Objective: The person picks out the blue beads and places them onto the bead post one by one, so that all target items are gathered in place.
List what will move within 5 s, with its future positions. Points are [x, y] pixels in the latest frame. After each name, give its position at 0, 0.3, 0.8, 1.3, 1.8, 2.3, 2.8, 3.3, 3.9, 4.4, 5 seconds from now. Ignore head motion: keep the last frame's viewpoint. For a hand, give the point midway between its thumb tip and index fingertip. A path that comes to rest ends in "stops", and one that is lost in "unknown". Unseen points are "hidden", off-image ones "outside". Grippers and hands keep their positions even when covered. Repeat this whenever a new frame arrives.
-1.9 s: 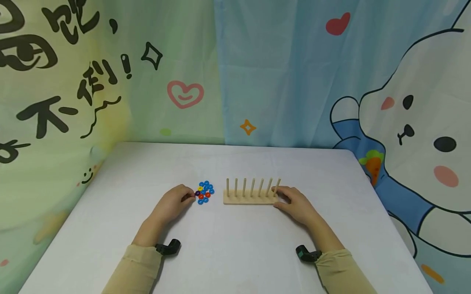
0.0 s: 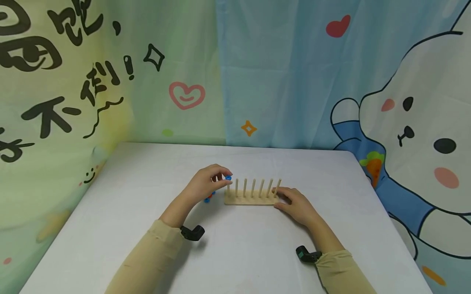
wooden bead post rack: [252, 196] [252, 196] [252, 196] [254, 192] [254, 184] stops
blue bead: [207, 200] [207, 200] [207, 200] [207, 200] [207, 200] [207, 200] [207, 200] [207, 200] [207, 196] [211, 186] [226, 164]
left hand: [237, 178] [237, 180] [237, 186] [237, 186] [239, 182] [238, 185] [222, 191] [215, 198] [216, 196] [219, 187] [234, 165]
right hand: [278, 196] [278, 196] [278, 195] [278, 192] [278, 183] stops

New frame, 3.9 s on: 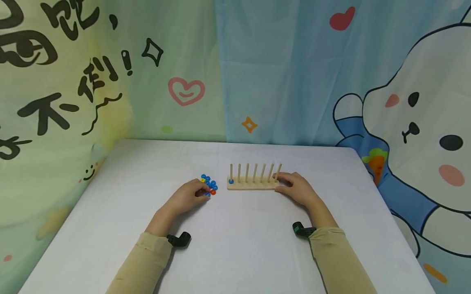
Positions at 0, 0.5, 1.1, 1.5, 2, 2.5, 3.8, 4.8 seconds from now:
blue bead: [208, 194] [211, 183] [227, 162] [231, 164] [231, 170] [231, 178] stops
left hand: [216, 194] [219, 184] [235, 162] [239, 164] [239, 170] [239, 176] [223, 192] [222, 187]

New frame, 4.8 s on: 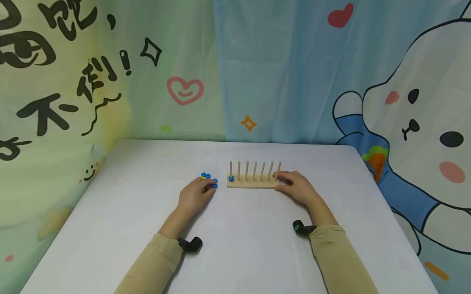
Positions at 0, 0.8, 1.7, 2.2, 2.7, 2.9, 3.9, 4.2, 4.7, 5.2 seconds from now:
blue bead: [215, 186] [215, 188] [221, 169] [229, 160] [230, 167] [231, 171] [231, 175] stops
left hand: [222, 186] [222, 187] [229, 169] [237, 160] [238, 166] [237, 170] [217, 176] [218, 182] [219, 184] [221, 185]

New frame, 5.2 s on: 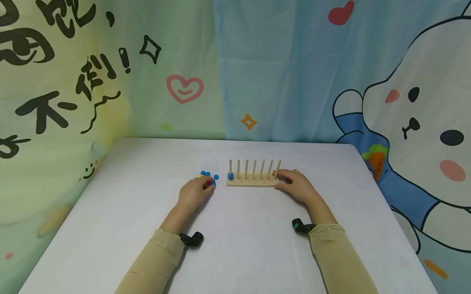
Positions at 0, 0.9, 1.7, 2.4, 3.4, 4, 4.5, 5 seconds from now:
blue bead: [213, 183] [219, 164] [230, 158] [231, 169] stops
left hand: [221, 183] [227, 164] [238, 159] [236, 169] [222, 182] [212, 181] [220, 178] [223, 177]

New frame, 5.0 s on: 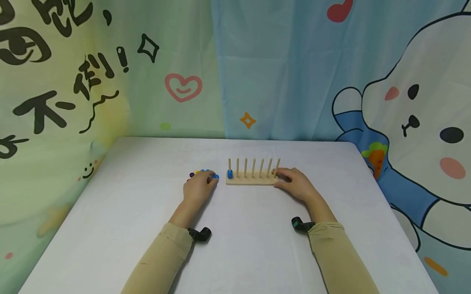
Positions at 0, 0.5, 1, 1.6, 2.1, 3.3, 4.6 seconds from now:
blue bead: [216, 176] [217, 176] [219, 168] [226, 158] [229, 159] [230, 169] [230, 169]
left hand: [223, 176] [223, 175] [226, 167] [234, 158] [237, 159] [236, 170] [214, 178]

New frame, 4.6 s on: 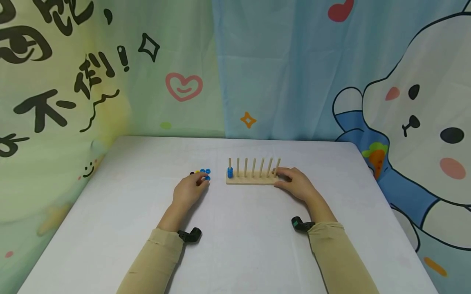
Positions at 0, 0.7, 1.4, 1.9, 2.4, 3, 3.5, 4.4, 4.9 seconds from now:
blue bead: [208, 177] [208, 180] [213, 173] [220, 159] [229, 157] [230, 168] stops
left hand: [215, 177] [215, 179] [220, 173] [228, 159] [236, 158] [236, 167] [222, 169] [218, 175] [222, 173]

